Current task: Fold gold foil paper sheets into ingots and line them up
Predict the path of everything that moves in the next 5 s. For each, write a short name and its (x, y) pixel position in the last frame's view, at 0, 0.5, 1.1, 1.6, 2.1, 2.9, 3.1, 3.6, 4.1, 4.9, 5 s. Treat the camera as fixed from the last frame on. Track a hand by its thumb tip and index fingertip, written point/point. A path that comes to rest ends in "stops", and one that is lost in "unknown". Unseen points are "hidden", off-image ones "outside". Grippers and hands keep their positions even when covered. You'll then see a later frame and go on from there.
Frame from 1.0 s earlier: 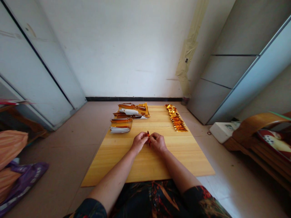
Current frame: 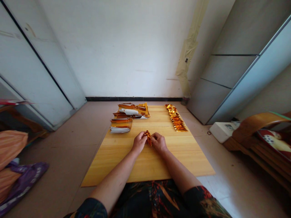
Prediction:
folded gold foil ingot: (148, 137) (148, 136) (148, 137) (148, 136) (148, 137) (160, 138) (176, 135) (184, 133) stops
left hand: (148, 136)/(148, 134) (149, 140)/(148, 141) (148, 140)/(148, 141) (148, 139)/(148, 141) (148, 139)/(149, 142) (146, 141)/(147, 141) (146, 141)/(147, 141) (146, 141)/(147, 142) (146, 141)/(147, 142) (143, 138)/(146, 139) (135, 132)/(137, 131)
right hand: (152, 137)/(151, 140) (152, 138)/(152, 140) (153, 137)/(152, 140) (153, 139)/(153, 141) (153, 138)/(153, 141) (168, 137)/(167, 140) (183, 136)/(182, 139) (189, 134)/(189, 136) (187, 133)/(187, 134) (164, 138)/(162, 140) (155, 140)/(154, 142)

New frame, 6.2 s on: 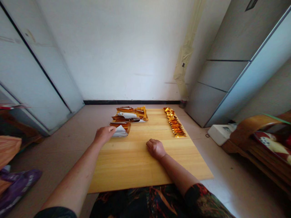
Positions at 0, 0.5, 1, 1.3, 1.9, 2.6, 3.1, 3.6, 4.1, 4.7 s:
white-backed gold foil sheet: (120, 129) (119, 118) (141, 142) (142, 144) (144, 143) (146, 144) (147, 143) (143, 144) stops
left hand: (116, 129)/(116, 130) (115, 116)/(116, 117) (135, 132)/(137, 133) (136, 135)/(135, 137) (148, 151)/(149, 144) (145, 151)/(148, 151) (141, 145)/(142, 139) (139, 145)/(140, 136) (138, 145)/(140, 139) (138, 145)/(140, 141)
right hand: (149, 144)/(149, 147) (149, 144)/(147, 145) (151, 139)/(147, 137) (149, 144)/(151, 139) (154, 146)/(151, 146) (154, 154)/(149, 145) (150, 142)/(150, 143) (150, 140)/(150, 140) stops

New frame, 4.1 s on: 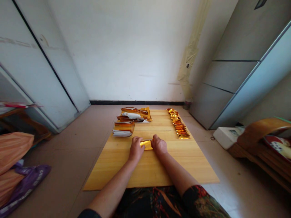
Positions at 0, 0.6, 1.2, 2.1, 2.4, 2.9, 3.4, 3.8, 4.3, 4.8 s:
left hand: (142, 145)/(143, 139) (141, 145)/(144, 141) (142, 144)/(144, 141) (144, 142)/(144, 143) (144, 142)/(146, 141) (141, 140)/(145, 137) (141, 138)/(144, 134) (142, 138)/(145, 135) (148, 139)/(147, 140) (147, 144)/(146, 145)

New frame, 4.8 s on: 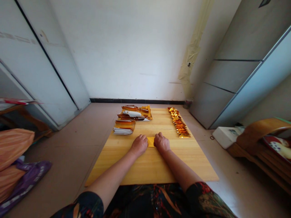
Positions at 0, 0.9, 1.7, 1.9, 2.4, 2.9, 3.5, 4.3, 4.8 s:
left hand: (147, 143)/(147, 143) (147, 141)/(149, 137) (145, 142)/(148, 137) (145, 142)/(149, 137) (145, 142)/(149, 137) (145, 142)/(148, 136) (140, 143)/(146, 139) (147, 140)/(148, 142) (145, 140)/(146, 143)
right hand: (157, 139)/(156, 139) (155, 141)/(153, 140) (154, 143)/(154, 140) (157, 144)/(156, 141) (163, 143)/(162, 141) (147, 144)/(148, 136) (148, 145)/(151, 135) (150, 146)/(151, 138) (152, 143)/(152, 143)

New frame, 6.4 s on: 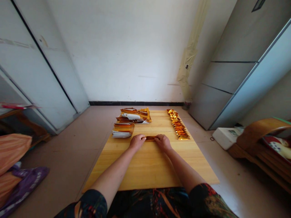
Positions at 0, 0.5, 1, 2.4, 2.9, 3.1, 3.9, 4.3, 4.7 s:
left hand: (145, 138)/(146, 138) (145, 137)/(144, 133) (145, 138)/(144, 135) (146, 140)/(147, 142) (144, 143)/(146, 144) stops
right hand: (156, 138)/(155, 139) (157, 138)/(156, 135) (157, 138)/(156, 136) (153, 138)/(152, 139) (148, 141)/(152, 138) (148, 140)/(152, 137) (154, 141)/(153, 140) (156, 141)/(154, 140) (159, 141)/(157, 140)

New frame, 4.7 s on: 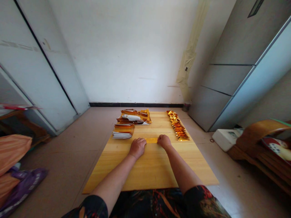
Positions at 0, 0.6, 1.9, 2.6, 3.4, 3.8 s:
left hand: (144, 144)/(146, 145) (146, 144)/(148, 145) (145, 141)/(146, 140) (144, 142)/(147, 139) (148, 143)/(147, 143) (147, 142)/(147, 140)
right hand: (160, 142)/(158, 141) (150, 142)/(148, 140) (153, 140)/(152, 138) (157, 141)/(156, 139) (157, 142)/(155, 143) (156, 144)/(154, 145)

